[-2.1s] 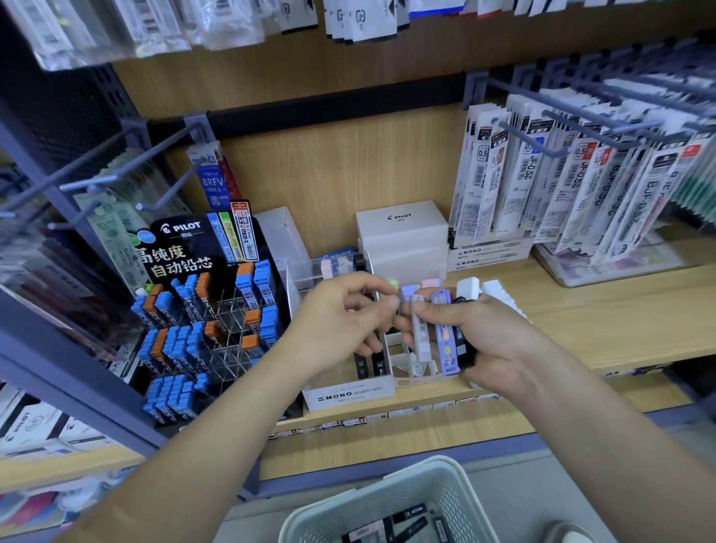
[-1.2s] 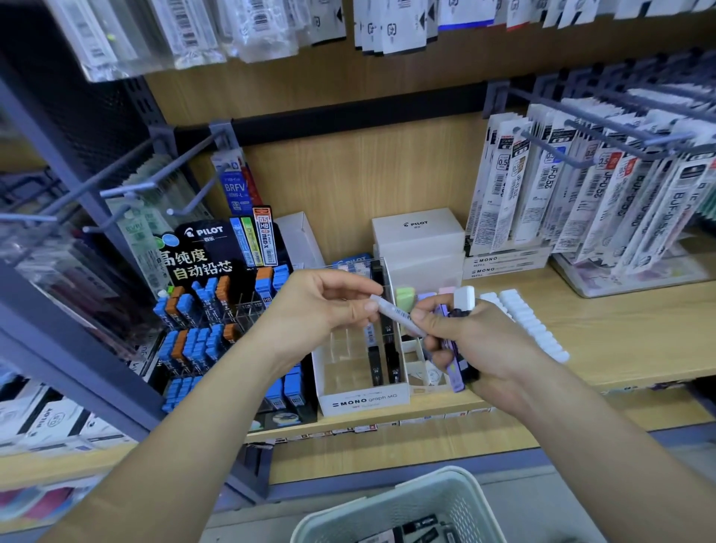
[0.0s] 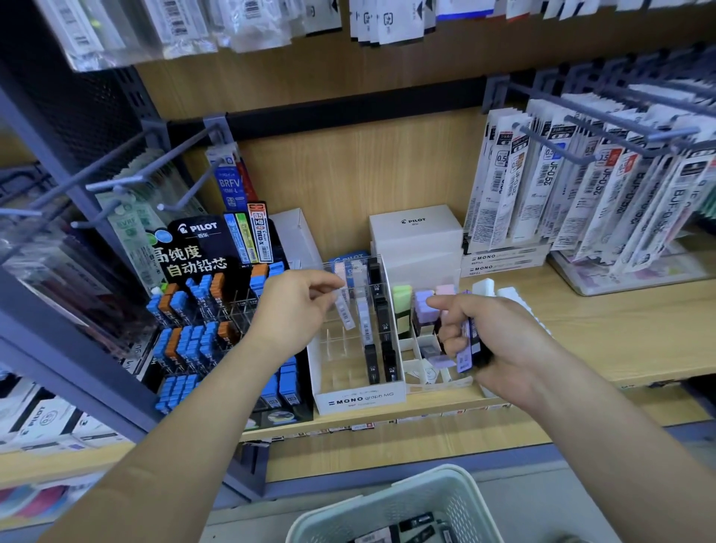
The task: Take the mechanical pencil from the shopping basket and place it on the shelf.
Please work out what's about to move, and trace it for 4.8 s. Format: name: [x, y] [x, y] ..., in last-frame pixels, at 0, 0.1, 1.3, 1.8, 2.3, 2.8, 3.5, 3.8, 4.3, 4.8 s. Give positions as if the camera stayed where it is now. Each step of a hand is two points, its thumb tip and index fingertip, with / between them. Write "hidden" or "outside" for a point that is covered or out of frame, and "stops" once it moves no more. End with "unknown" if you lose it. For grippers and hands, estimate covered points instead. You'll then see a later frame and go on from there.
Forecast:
translucent white lead case: [343, 310] [345, 316] [366, 328] [365, 323] stops
wide purple lead case: [465, 344] [463, 344] [448, 331] [445, 330] [441, 325] [441, 321] [428, 319] [432, 317] [435, 313] [433, 310]
dark lead case with white cap: [481, 330] [480, 330] [477, 335] [473, 333] [470, 331] [475, 333] [468, 339] [473, 338] stops
light blue lead case: hidden hidden hidden hidden [326, 281] [330, 290] [332, 299] [329, 298] [327, 290] [323, 284]
left hand: [332, 292]/[342, 282] [335, 296]/[342, 285] [370, 297]/[357, 297] [369, 298]/[362, 301] [332, 253]/[324, 260] [335, 254]/[318, 264] [305, 276]/[310, 276] [303, 275]/[306, 274] [284, 264]/[302, 273] [303, 248]/[314, 248]
right hand: [444, 323]/[425, 309] [446, 325]/[425, 310] [419, 314]/[413, 315] [416, 314]/[411, 313] [416, 310]/[407, 309] [418, 303]/[409, 305] [415, 309]/[413, 304] [418, 308]/[412, 304] [421, 305]/[416, 301] [421, 302]/[418, 298]

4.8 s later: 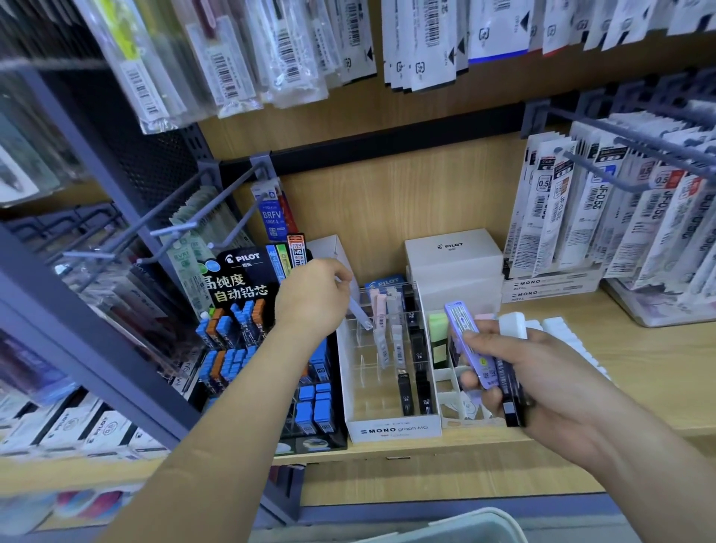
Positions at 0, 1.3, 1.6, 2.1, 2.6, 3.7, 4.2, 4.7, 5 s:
wide purple lead case: [471, 345] [307, 360] [309, 355] [283, 319] [300, 321] [308, 320] [328, 343] [353, 403] [537, 346]
dark lead case with white cap: [514, 371] hidden hidden hidden hidden [331, 336] [357, 333] [379, 379] [426, 340]
light blue lead case: [358, 311] [351, 303] [348, 301] [343, 296] [356, 283] [361, 304] [362, 309] stops
left hand: [339, 276]/[349, 276] [329, 331]/[341, 342] [337, 326]/[346, 333] [318, 307]/[325, 317] [322, 299]/[335, 321] [316, 311]/[339, 319] [344, 307]/[359, 303] [375, 353]/[383, 357] [402, 315]/[413, 323]
right hand: [458, 337]/[454, 331] [345, 288]/[356, 279] [340, 299]/[347, 293] [366, 285]/[344, 280] [365, 271]/[364, 261] [363, 289]/[358, 294] [339, 356]/[324, 360] [356, 406]/[357, 408] [543, 358]/[538, 358]

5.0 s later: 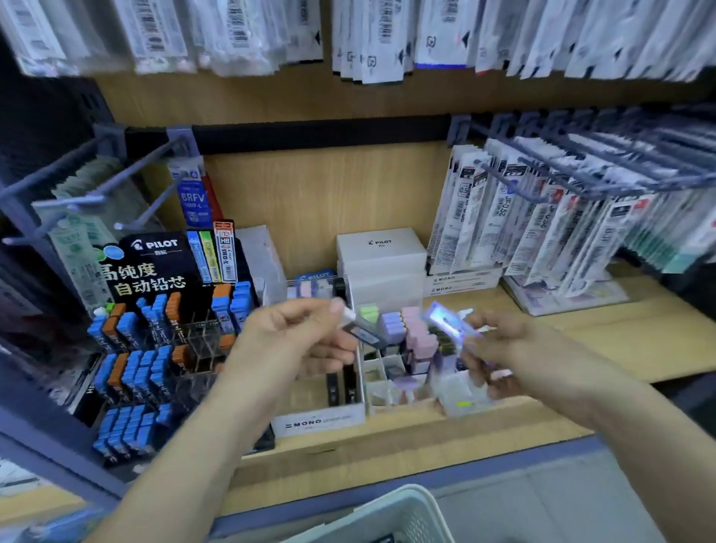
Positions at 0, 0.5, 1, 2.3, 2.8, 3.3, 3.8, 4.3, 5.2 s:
wide purple lead case: [459, 334] [552, 329] [542, 322] [487, 331] [458, 370] [454, 375] stops
dark lead case with white cap: [364, 331] [466, 342] [468, 349] hidden [473, 352] [473, 352] hidden hidden hidden
left hand: [343, 307]/[351, 315] [475, 327]/[480, 314] [473, 332]/[479, 324] [476, 303]/[478, 295] [456, 356]/[456, 352] [426, 361]/[439, 359] [375, 402]/[393, 410] outside outside
right hand: [462, 344]/[458, 344] [555, 335]/[533, 334] [543, 328]/[543, 324] [517, 323]/[520, 323] [511, 362]/[502, 346] [501, 369]/[493, 353] [484, 375]/[479, 387] outside outside

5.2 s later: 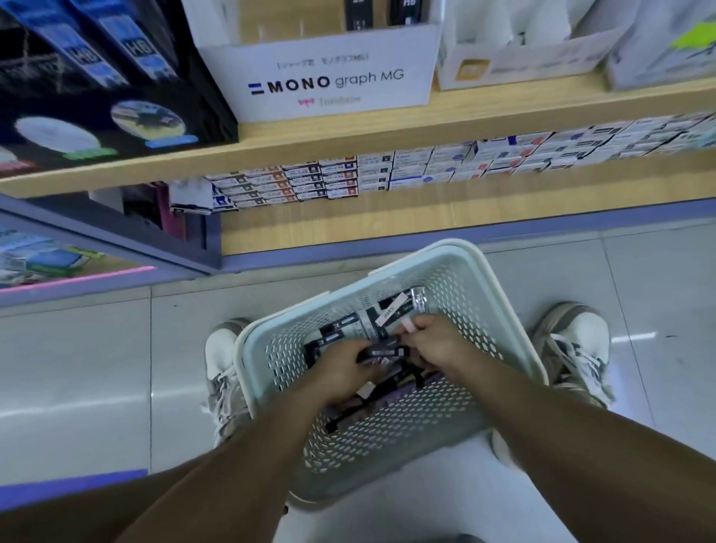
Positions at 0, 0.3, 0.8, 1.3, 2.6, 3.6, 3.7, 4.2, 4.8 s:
slim black lead case: [384, 353] [362, 340] [394, 317] [454, 322] hidden hidden hidden hidden hidden
light blue lead case: hidden hidden [355, 338] [395, 330] hidden hidden hidden hidden hidden
left hand: [386, 364]/[384, 361] [390, 350]/[385, 351] [378, 347]/[375, 348] [413, 329]/[429, 312] unknown
right hand: [404, 339]/[394, 339] [367, 334]/[368, 330] [405, 322]/[406, 327] [397, 308]/[375, 328] unknown

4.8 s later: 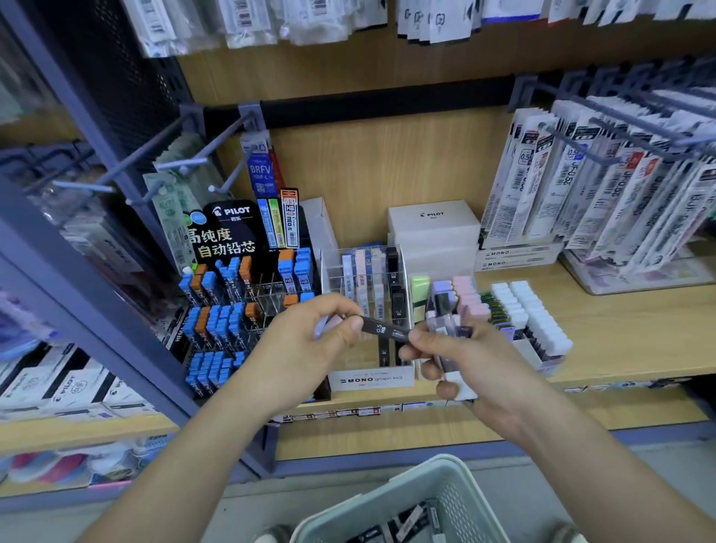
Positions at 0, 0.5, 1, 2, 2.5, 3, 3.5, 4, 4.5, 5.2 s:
slim black lead case: [383, 329] [374, 336] [385, 352] [385, 346] stops
pink lead case: hidden [349, 308] [376, 327] [391, 317] [401, 317] [382, 284] [362, 266] [362, 277] [365, 254] [366, 259]
light blue lead case: [321, 326] [341, 299] [351, 301] [373, 305] [355, 293] [333, 258] [354, 245] [363, 264] [406, 272] [451, 269]
slim black lead case: [443, 309] [473, 304] [489, 309] [430, 321] [450, 314] [455, 296] [483, 273] [480, 274] [454, 277] [490, 272]
bunch of assorted lead cases: [452, 358] [475, 350] [488, 360] [432, 360] [451, 361] [458, 342] [493, 316] [487, 317] [461, 321] [488, 315]
left hand: [359, 315]/[368, 325] [370, 310]/[373, 282] [390, 337]/[392, 315] [383, 297]/[400, 285] [375, 294]/[385, 298] [357, 262]/[363, 264] [360, 242]/[359, 243] [348, 261]/[356, 263] [417, 238]/[453, 262] [371, 285]/[364, 285]
right hand: [407, 339]/[411, 340] [436, 326]/[436, 329] [446, 332]/[448, 333] [385, 345]/[394, 345] [415, 329]/[406, 334] [421, 300]/[414, 317] [448, 291]/[451, 296] [446, 290]/[439, 291] [417, 290]/[419, 294] [451, 282]/[454, 287]

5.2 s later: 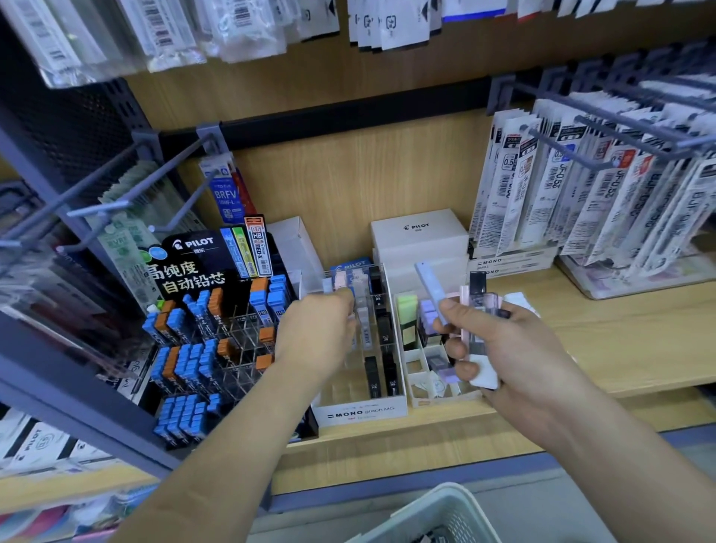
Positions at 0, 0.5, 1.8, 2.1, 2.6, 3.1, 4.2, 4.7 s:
light blue lead case: [434, 293] [443, 299] [320, 270] [325, 287] [327, 295] [325, 292] [330, 290] hidden
slim black lead case: [478, 296] [489, 299] [465, 293] [474, 293] [471, 294] [457, 299] [334, 272] [350, 330]
bunch of assorted lead cases: [479, 344] [493, 347] [471, 339] [481, 340] [481, 343] [471, 351] [495, 344] [494, 356]
left hand: [354, 309]/[347, 310] [364, 316]/[366, 308] [322, 251]/[322, 243] [328, 271]/[326, 263] [308, 274]/[326, 278] [313, 270]/[333, 267] [328, 254]/[324, 252] [351, 311]/[351, 310]
right hand: [435, 308]/[439, 314] [446, 315]/[448, 320] [426, 302]/[422, 306] [435, 303]/[426, 309] [431, 307]/[423, 307] [422, 320]/[413, 321] [449, 312]/[445, 303] [443, 326]/[430, 316]

